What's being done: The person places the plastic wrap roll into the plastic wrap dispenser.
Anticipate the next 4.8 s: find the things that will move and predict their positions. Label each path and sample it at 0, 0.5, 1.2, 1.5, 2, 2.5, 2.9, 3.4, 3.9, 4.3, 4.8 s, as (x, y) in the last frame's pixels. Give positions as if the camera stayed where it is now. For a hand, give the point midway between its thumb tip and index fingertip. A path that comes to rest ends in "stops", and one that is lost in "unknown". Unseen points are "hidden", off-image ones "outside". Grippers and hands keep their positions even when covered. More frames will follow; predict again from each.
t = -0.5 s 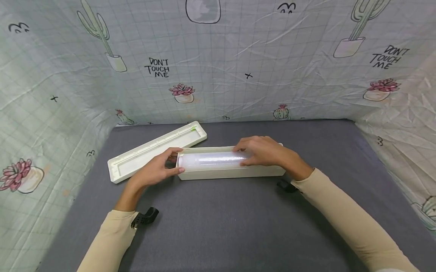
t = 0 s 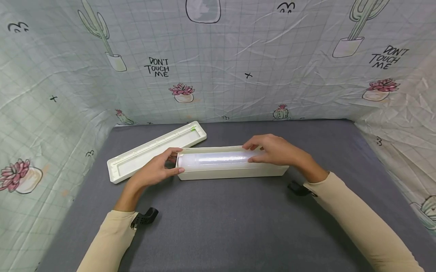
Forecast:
left hand: (181, 160) (181, 159) (181, 159) (181, 159) (181, 159) (181, 159) (182, 159) (182, 160) (181, 160) (176, 154) (165, 145)
right hand: (245, 155) (258, 149) (278, 140) (282, 139) (280, 146) stops

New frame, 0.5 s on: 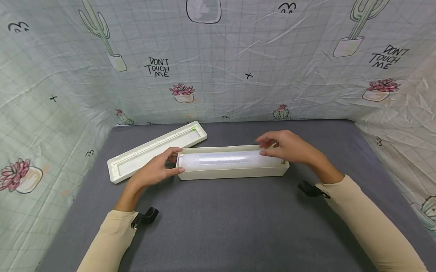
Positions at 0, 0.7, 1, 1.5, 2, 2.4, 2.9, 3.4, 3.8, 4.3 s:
left hand: (182, 159) (182, 159) (181, 159) (181, 159) (182, 159) (182, 159) (182, 160) (182, 160) (176, 154) (165, 145)
right hand: (258, 149) (278, 140) (282, 139) (280, 146) stops

